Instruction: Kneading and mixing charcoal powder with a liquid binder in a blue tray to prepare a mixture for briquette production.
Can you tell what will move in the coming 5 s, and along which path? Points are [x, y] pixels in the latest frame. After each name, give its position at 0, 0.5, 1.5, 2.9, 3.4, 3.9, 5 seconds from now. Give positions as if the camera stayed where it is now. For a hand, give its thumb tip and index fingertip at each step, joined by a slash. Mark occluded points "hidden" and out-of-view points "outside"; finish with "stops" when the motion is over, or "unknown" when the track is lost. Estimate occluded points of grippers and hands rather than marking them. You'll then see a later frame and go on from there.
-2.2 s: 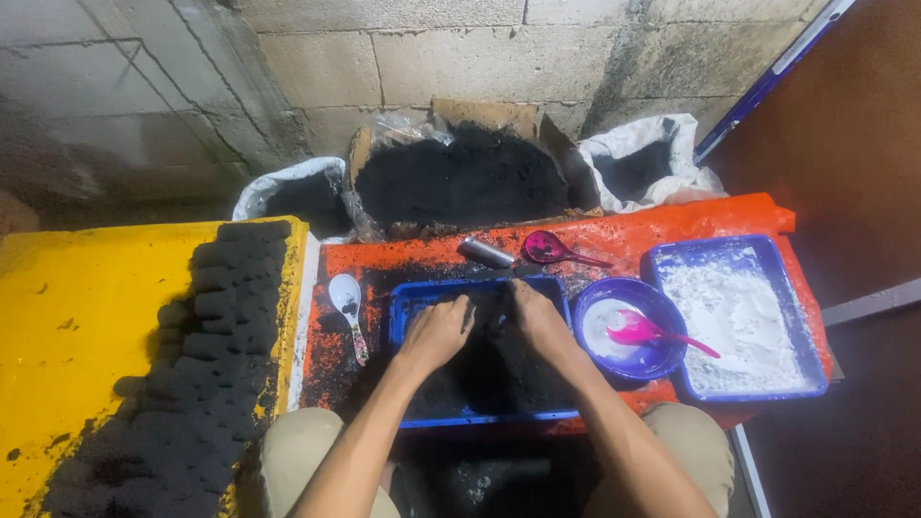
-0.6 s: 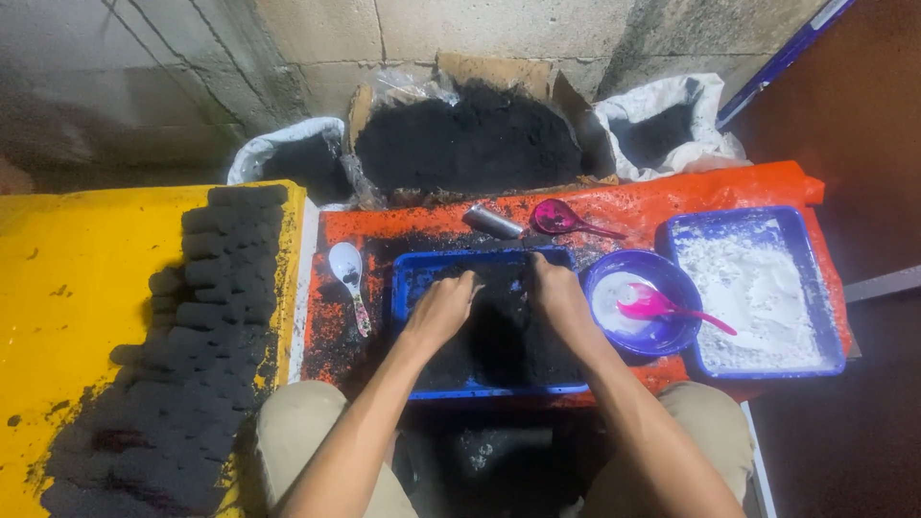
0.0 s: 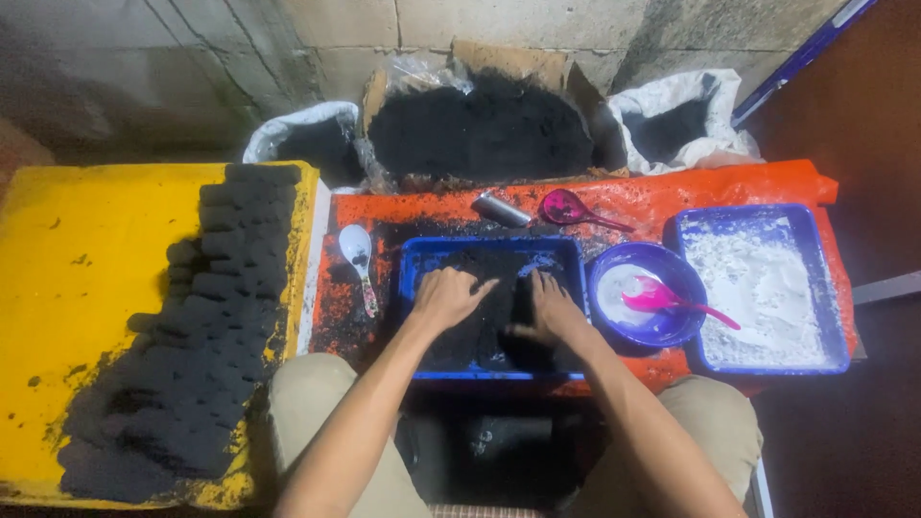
left hand: [491, 285]/[473, 296] [486, 359]/[462, 283] [465, 295]/[471, 263] [473, 259]/[473, 248] [482, 253]/[466, 264] [454, 268]/[467, 240] [475, 258]/[468, 267]
right hand: [525, 340]/[536, 270] [487, 350]/[501, 272] [541, 275]/[529, 240] [528, 263]/[531, 246] [536, 251]/[540, 247] [534, 265]/[531, 241] [534, 267]/[543, 273]

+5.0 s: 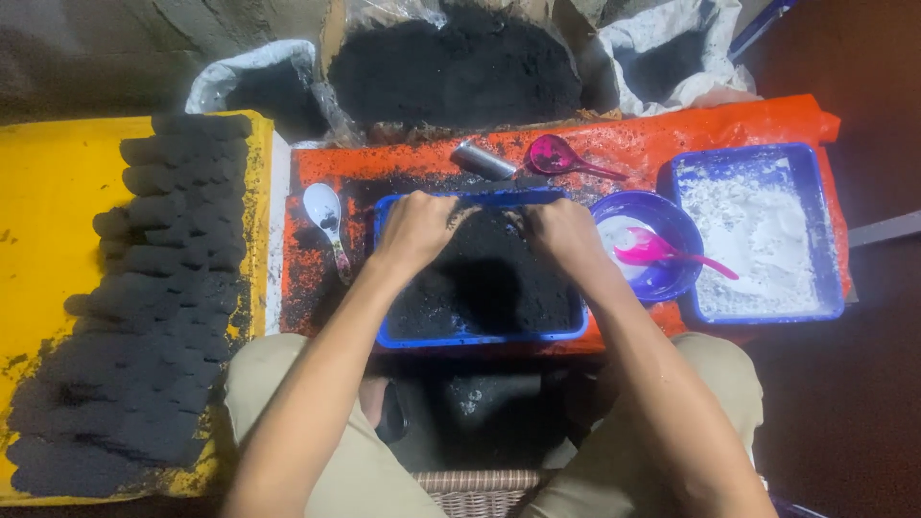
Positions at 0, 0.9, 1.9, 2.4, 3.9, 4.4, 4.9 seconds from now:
left hand: [458, 214]/[451, 225] [485, 193]/[446, 229] [479, 340]/[460, 257] [482, 321]/[466, 241] [462, 240]/[458, 231] [445, 235]/[455, 221] [462, 225]/[458, 209]
right hand: [524, 222]/[535, 228] [457, 285]/[451, 267] [511, 273]/[516, 245] [491, 322]/[509, 233] [530, 219]/[519, 200] [523, 230]/[516, 202] [524, 202]/[523, 199]

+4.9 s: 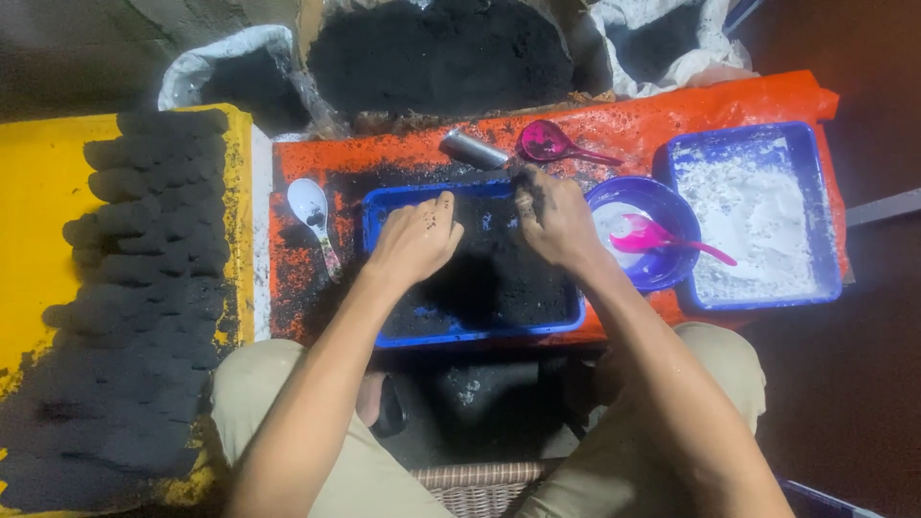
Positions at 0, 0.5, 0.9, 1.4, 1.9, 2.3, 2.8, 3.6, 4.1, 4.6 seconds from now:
left hand: [453, 223]/[448, 205] [451, 221]/[451, 221] [447, 222]/[450, 201] [452, 213]/[440, 233] [459, 218]/[443, 228] [472, 199]/[450, 222] [459, 231]/[457, 219] [464, 305]/[475, 232] [456, 269]/[457, 243] [440, 242]/[442, 224]
right hand: [516, 197]/[516, 193] [523, 212]/[524, 190] [517, 204]/[511, 179] [495, 198]/[507, 202] [507, 211]/[509, 194] [503, 210]/[504, 189] [518, 214]/[512, 195] [481, 288]/[477, 231] [508, 268]/[495, 238] [525, 219]/[519, 196]

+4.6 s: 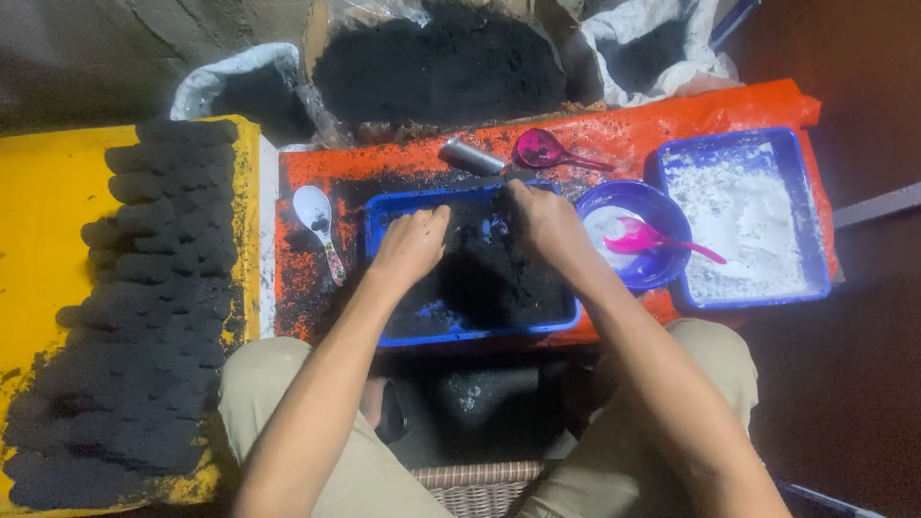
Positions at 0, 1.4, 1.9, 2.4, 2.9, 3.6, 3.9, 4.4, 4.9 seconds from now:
left hand: [438, 240]/[441, 223] [454, 214]/[447, 204] [451, 218]/[442, 218] [440, 211]/[443, 194] [464, 198]/[437, 232] [471, 193]/[434, 230] [437, 223]/[436, 193] [461, 222]/[446, 231] [424, 236]/[432, 213]
right hand: [518, 216]/[512, 194] [509, 218]/[493, 188] [514, 198]/[513, 196] [511, 212]/[507, 201] [501, 193]/[507, 180] [471, 243]/[464, 226] [464, 300]/[445, 262] [494, 326]/[489, 254] [485, 277]/[475, 255]

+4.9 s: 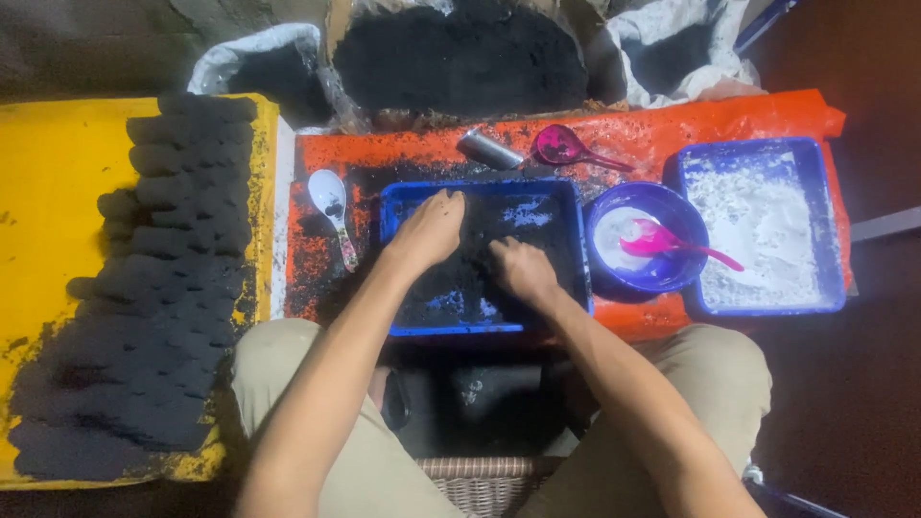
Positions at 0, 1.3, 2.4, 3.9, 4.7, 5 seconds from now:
black charcoal mixture: [481, 259] [499, 254] stops
left hand: [447, 225]/[455, 202] [486, 263]/[492, 247] [474, 202]/[469, 212] [480, 207]/[484, 197] [468, 202]/[482, 172] [481, 203]/[483, 201]
right hand: [500, 271]/[492, 249] [544, 204]/[529, 162] [539, 166]/[543, 187] [534, 191]/[533, 183] [539, 185]/[529, 167] [538, 198]/[539, 198]

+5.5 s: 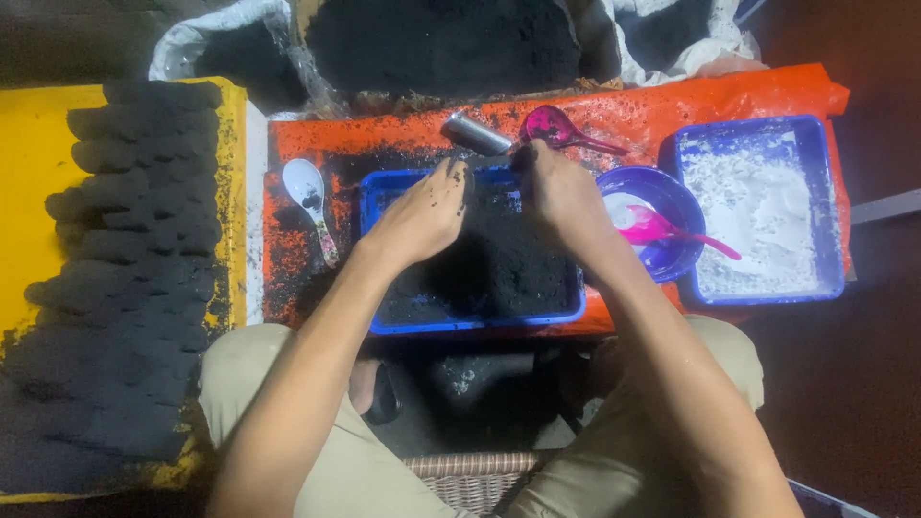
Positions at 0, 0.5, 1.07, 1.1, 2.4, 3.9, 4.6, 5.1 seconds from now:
left hand: [448, 198]/[462, 168] [465, 185]/[466, 171] [448, 195]/[455, 186] [448, 195]/[454, 190] [524, 274]/[472, 219] [480, 216]/[474, 217] [477, 208]/[475, 183] [478, 195]/[467, 204]
right hand: [528, 185]/[524, 166] [532, 188]/[529, 180] [511, 228]/[507, 187] [504, 238]/[504, 189] [522, 182]/[526, 167] [522, 174]/[534, 171] [521, 182]/[520, 161] [520, 165]/[525, 173]

